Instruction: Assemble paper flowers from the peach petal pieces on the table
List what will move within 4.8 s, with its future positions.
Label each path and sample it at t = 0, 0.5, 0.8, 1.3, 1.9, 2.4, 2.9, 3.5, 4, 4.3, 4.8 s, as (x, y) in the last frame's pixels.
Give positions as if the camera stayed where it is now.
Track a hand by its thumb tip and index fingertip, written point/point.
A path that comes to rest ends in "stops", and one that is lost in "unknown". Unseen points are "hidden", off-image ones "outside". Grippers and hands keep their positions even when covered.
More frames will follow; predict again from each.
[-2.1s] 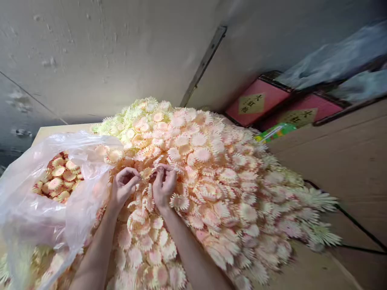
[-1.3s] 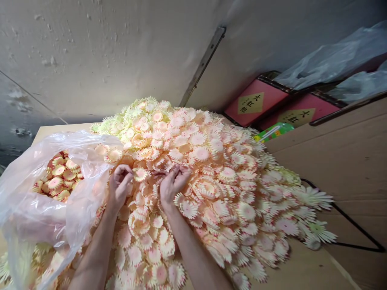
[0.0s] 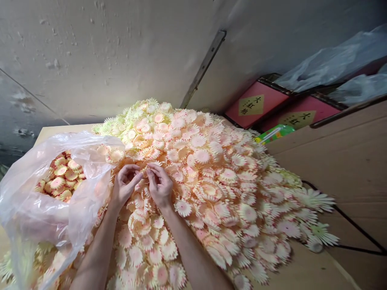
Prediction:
small stack of peach petals: (143, 170) (145, 171) (149, 175) (152, 175) (144, 172) (143, 169) (139, 169) (142, 169) (149, 173) (141, 173) (140, 169)
left hand: (144, 174)/(139, 170) (142, 175)/(140, 180) (148, 178)/(143, 185) (145, 177)/(141, 184) (143, 176)/(139, 181) (144, 174)/(140, 177) (140, 172)/(138, 175) (144, 174)/(139, 177) (146, 177)/(140, 183) (139, 173)/(134, 180) (141, 171)/(137, 177)
right hand: (149, 171)/(147, 167) (152, 170)/(149, 170) (163, 168)/(160, 169) (172, 168)/(171, 171) (142, 176)/(146, 169) (146, 171)/(145, 172) (141, 175)/(144, 171) (145, 172)/(146, 168) (158, 167)/(159, 169) (170, 164)/(173, 168) (144, 173)/(148, 167)

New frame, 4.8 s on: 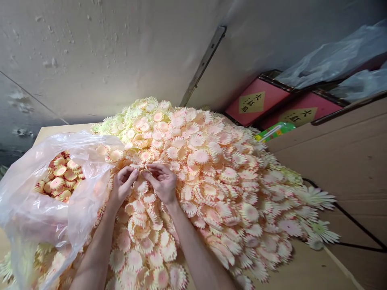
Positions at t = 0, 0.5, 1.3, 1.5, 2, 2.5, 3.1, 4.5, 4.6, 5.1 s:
small stack of peach petals: (139, 168) (141, 167) (136, 169) (135, 169) (135, 169) (137, 170) (140, 170) (146, 171) (146, 172) (145, 176)
left hand: (140, 171)/(137, 176) (144, 173)/(139, 176) (142, 172)/(140, 175) (142, 172)/(139, 177) (141, 173)/(140, 178) (141, 174)/(138, 180) (139, 169)/(138, 174) (144, 175)/(141, 178) stops
right hand: (143, 172)/(147, 166) (147, 170)/(148, 166) (143, 173)/(146, 170) (149, 167)/(150, 165) (159, 163)/(158, 166) (164, 163)/(163, 166) (143, 172)/(146, 169) (151, 167)/(150, 169) (153, 166)/(151, 169) (157, 168)/(155, 166)

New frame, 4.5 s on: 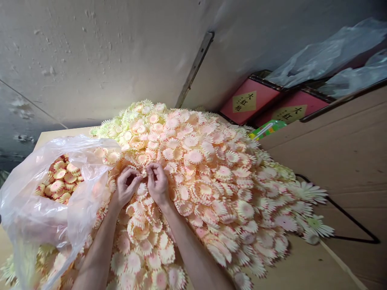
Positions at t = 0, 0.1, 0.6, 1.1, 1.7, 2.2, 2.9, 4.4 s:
heap of loose peach petals: (198, 188) (198, 188) (198, 188) (198, 188) (197, 186) (197, 184) (203, 195) (201, 192)
left hand: (142, 176)/(139, 178) (141, 177)/(140, 180) (142, 178)/(141, 176) (145, 172)/(148, 165) (125, 273)/(132, 250) (111, 234)/(126, 207) (65, 191)/(69, 178) (74, 190)/(72, 171)
right hand: (148, 168)/(147, 170) (150, 167)/(149, 170) (153, 169)/(151, 166) (180, 159)/(162, 158) (150, 279)/(147, 237) (145, 214)/(133, 205) (176, 147)/(215, 87) (192, 237)/(194, 205)

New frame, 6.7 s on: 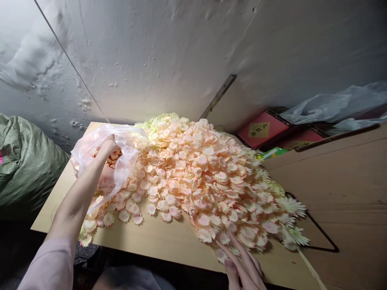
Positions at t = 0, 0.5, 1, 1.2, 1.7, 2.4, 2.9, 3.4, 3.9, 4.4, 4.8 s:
translucent plastic bag of petals: (107, 162) (107, 162) (107, 162) (107, 162) (107, 162) (103, 162) (101, 155) (104, 152) stops
handful of red-edged petal stacks: hidden hidden (109, 141) (109, 144) (130, 197) (143, 212) stops
left hand: (123, 148)/(117, 139) (125, 149)/(122, 146) (113, 148)/(112, 142) (116, 154)/(112, 146) (129, 203)/(135, 195) (121, 192)/(130, 180) (116, 172)/(128, 163) (113, 208)/(114, 195) (118, 205)/(118, 193) (114, 211)/(117, 204) (136, 203)/(142, 197)
right hand: (226, 261)/(217, 242) (224, 260)/(214, 241) (222, 260)/(213, 242) (216, 257)/(207, 240) (173, 231)/(171, 216) (164, 236)/(159, 224) (172, 237)/(165, 225) (169, 236)/(167, 225) (165, 233)/(160, 221) (166, 218)/(155, 205) (161, 203)/(157, 198)

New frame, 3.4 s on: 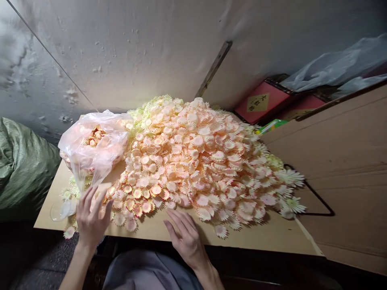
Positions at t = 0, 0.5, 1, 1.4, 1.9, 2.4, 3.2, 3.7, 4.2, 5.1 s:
small red-edged petal stack: hidden hidden hidden hidden hidden hidden (125, 193) (159, 199) (129, 199) (66, 199)
left hand: (110, 201)/(109, 188) (117, 197)/(116, 185) (112, 203)/(114, 197) (133, 193)/(138, 186) (127, 184)/(132, 174) (133, 198)/(132, 184) (126, 197)/(125, 187) (153, 202)/(154, 191) unknown
right hand: (168, 221)/(165, 211) (164, 218)/(158, 207) (164, 204)/(153, 192) (158, 190)/(154, 186) (175, 189)/(175, 184) (156, 199)/(156, 196) (171, 197)/(162, 195) (169, 198)/(172, 196) (184, 206)/(184, 203) (186, 203)/(184, 203)

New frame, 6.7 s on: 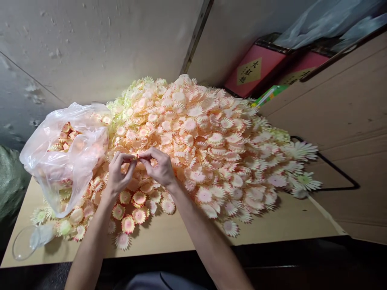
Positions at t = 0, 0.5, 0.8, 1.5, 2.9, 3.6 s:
left hand: (136, 162)/(135, 158) (132, 162)/(131, 158) (131, 164)/(131, 161) (130, 166)/(133, 163) (128, 162)/(126, 157) (131, 165)/(128, 159)
right hand: (141, 158)/(138, 159) (137, 163)/(134, 157) (138, 161)/(135, 161) (137, 163)/(131, 163) (133, 163)/(133, 158) (135, 168)/(134, 162)

